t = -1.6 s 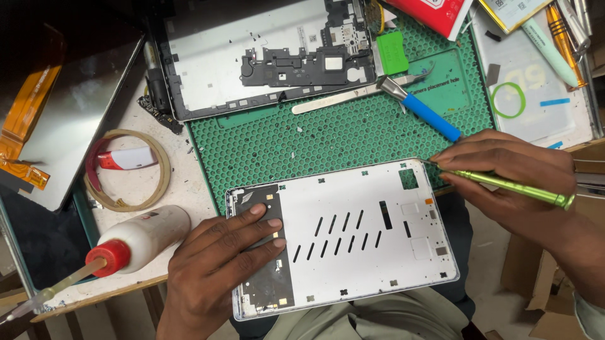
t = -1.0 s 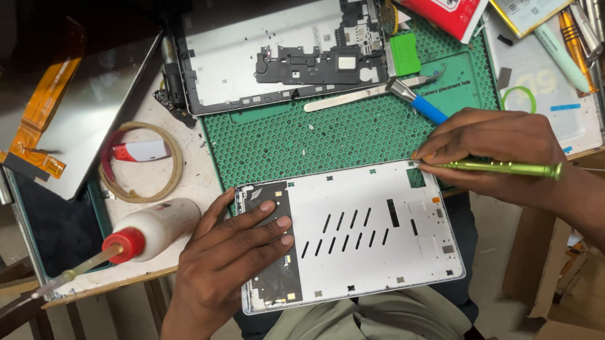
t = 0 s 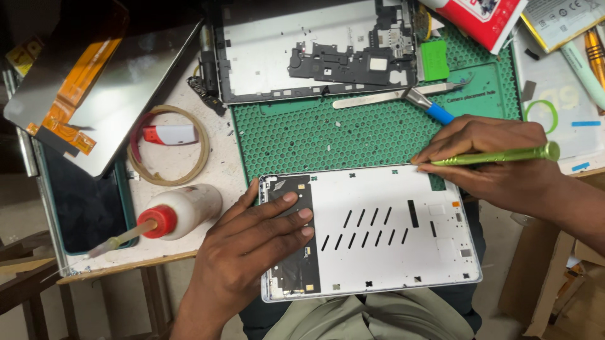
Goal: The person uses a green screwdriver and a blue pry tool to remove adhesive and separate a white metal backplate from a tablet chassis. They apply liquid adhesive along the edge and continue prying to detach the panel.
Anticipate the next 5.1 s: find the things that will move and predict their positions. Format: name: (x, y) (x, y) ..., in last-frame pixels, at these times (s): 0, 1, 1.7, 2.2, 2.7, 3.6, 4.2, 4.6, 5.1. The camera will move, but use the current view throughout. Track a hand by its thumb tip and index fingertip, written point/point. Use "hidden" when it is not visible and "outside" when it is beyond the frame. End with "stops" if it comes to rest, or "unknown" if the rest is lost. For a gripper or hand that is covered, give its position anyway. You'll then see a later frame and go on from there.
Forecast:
white tablet backplate: (367, 232) (346, 232) (353, 231) (361, 232) (364, 233) (352, 236) (353, 236) (362, 233) (365, 233)
green screwdriver: (492, 157) (319, 184) (439, 189) (523, 182) (454, 189) (315, 202) (409, 197) (516, 187) (515, 167)
left hand: (290, 241)/(311, 230) (288, 246)/(296, 238) (291, 246)/(302, 235) (289, 244)/(305, 233) (292, 242)/(307, 234) (293, 248)/(301, 240) (287, 250)/(299, 238) (287, 243)/(304, 235) (289, 243)/(306, 234)
right hand: (427, 171)/(437, 160) (282, 198)/(266, 184) (398, 187)/(392, 176) (467, 183)/(454, 166) (400, 187)/(400, 174) (267, 203)/(265, 195) (363, 192)/(359, 181) (455, 179)/(454, 164) (446, 171)/(450, 160)

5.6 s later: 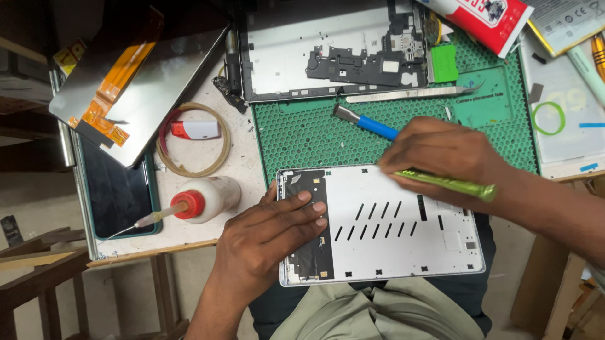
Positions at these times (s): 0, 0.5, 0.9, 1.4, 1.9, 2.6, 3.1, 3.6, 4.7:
white tablet backplate: (378, 223) (377, 224) (374, 222) (369, 221) (366, 222) (366, 224) (366, 226) (367, 225) (378, 225)
green screwdriver: (442, 182) (428, 184) (448, 182) (431, 187) (396, 185) (355, 191) (329, 180) (326, 176) (467, 184)
right hand: (392, 178)/(392, 171) (380, 180)/(382, 171) (384, 176)/(386, 165) (373, 179)/(377, 171) (344, 183)/(345, 174) (322, 188)/(317, 176) (290, 198)/(284, 184) (287, 188)/(284, 177) (405, 181)/(408, 169)

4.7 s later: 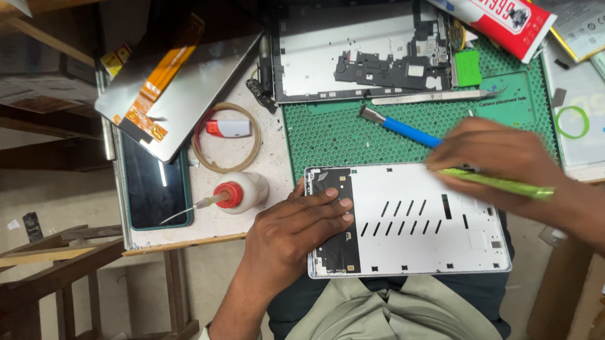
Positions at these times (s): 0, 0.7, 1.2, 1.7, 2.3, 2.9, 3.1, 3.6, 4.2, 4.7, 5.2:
green screwdriver: (493, 182) (360, 178) (354, 180) (354, 178) (359, 182) (354, 183) (367, 187) (527, 187) (354, 176) outside outside
left hand: (334, 228)/(348, 218) (331, 229)/(348, 218) (330, 229)/(345, 222) (330, 229)/(344, 221) (330, 230)/(345, 220) (332, 230)/(345, 221) (329, 230)/(343, 223) (329, 229)/(346, 220) (331, 230)/(348, 220) (334, 229)/(352, 216) (349, 225)/(359, 210)
right hand: (431, 179)/(434, 168) (329, 184)/(326, 172) (317, 189)/(316, 180) (319, 188)/(314, 177) (322, 193)/(319, 181) (319, 187)/(313, 174) (337, 183)/(332, 172) (477, 180)/(477, 167) (324, 183)/(316, 169) (527, 219)/(532, 201) outside

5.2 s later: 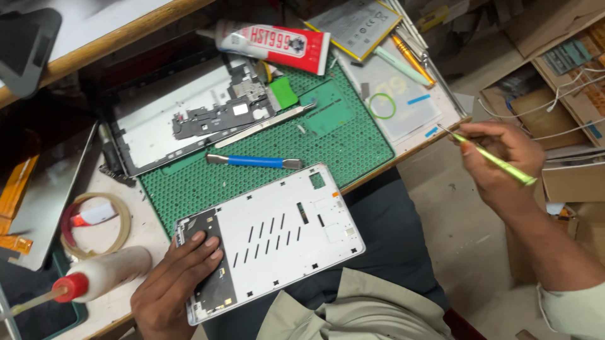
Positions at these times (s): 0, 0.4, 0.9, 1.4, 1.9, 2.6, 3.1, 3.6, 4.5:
white tablet backplate: (268, 243) (269, 242) (269, 242) (269, 242) (270, 241) (269, 241) (269, 239) (259, 242) (255, 240)
green screwdriver: (490, 157) (475, 170) (460, 173) (469, 177) (467, 177) (541, 129) (386, 100) (375, 106) (375, 106)
blue double-ended brush tool: (254, 161) (254, 161) (254, 161) (254, 161) (254, 161) (254, 161) (254, 161) (255, 161) (347, 166)
left hand: (211, 266)/(216, 250) (211, 267)/(214, 249) (208, 264)/(216, 248) (208, 262)/(218, 248) (211, 263)/(218, 249) (213, 266)/(218, 250) (207, 270)/(214, 253) (198, 269)/(208, 255) (198, 267)/(209, 254)
right hand: (468, 142)/(468, 129) (456, 156)/(464, 147) (447, 163)/(445, 157) (458, 166)/(455, 156) (456, 167)/(454, 161) (523, 116)/(517, 151) (378, 109)/(403, 96) (266, 174)/(260, 153) (312, 177)/(307, 166)

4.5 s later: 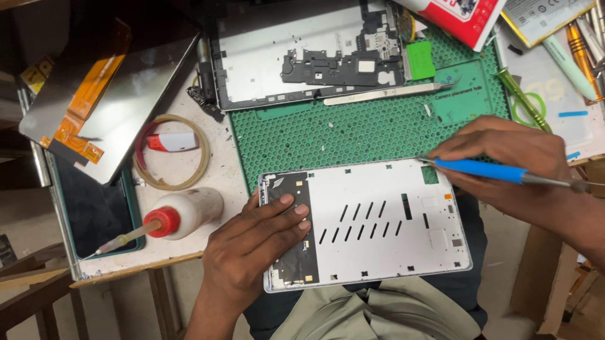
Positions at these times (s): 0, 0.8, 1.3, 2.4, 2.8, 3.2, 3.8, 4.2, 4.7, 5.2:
white tablet backplate: (363, 225) (353, 225) (351, 227) (343, 229) (341, 228) (343, 230) (345, 231) (340, 232) (340, 232) (345, 233)
blue double-ended brush tool: (496, 172) (485, 152) (346, 178) (286, 172) (281, 157) (325, 169) (376, 194) (318, 164) (303, 175) (350, 104)
left hand: (291, 235)/(304, 225) (286, 237)/(300, 225) (284, 239)/(298, 227) (280, 239)/(295, 231) (279, 240)/(293, 232) (279, 244)/(293, 234) stops
right hand: (439, 171)/(440, 158) (422, 168)/(420, 160) (320, 190)/(315, 174) (271, 200)/(255, 186) (271, 190)/(264, 176) (307, 186)/(294, 171) (347, 193)/(334, 177) (277, 186)/(275, 169) (266, 174)/(267, 161) (362, 158)/(389, 145)

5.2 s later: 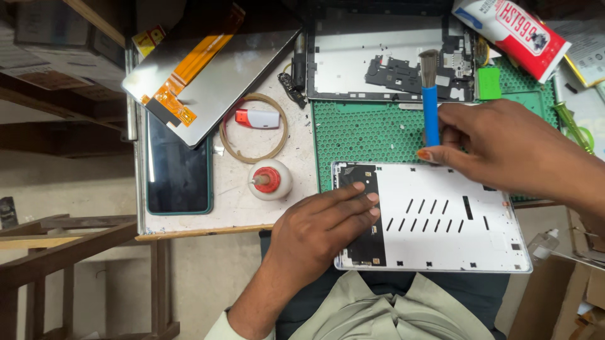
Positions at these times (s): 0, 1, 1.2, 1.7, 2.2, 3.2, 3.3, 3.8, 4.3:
white tablet backplate: (429, 216) outside outside outside outside outside (556, 322) (460, 211) (452, 192)
blue double-ended brush tool: (431, 109) (431, 129) stops
left hand: (358, 224)/(373, 211) outside outside outside outside outside outside/(478, 330) (395, 233)/(397, 223) (401, 260)/(418, 217)
right hand: (431, 159)/(458, 151) (537, 295)/(496, 255) (518, 286)/(493, 248) (519, 264)/(515, 258) (514, 274)/(513, 264) (529, 270)/(558, 273) (572, 249)/(593, 246) outside (584, 141)/(569, 142)

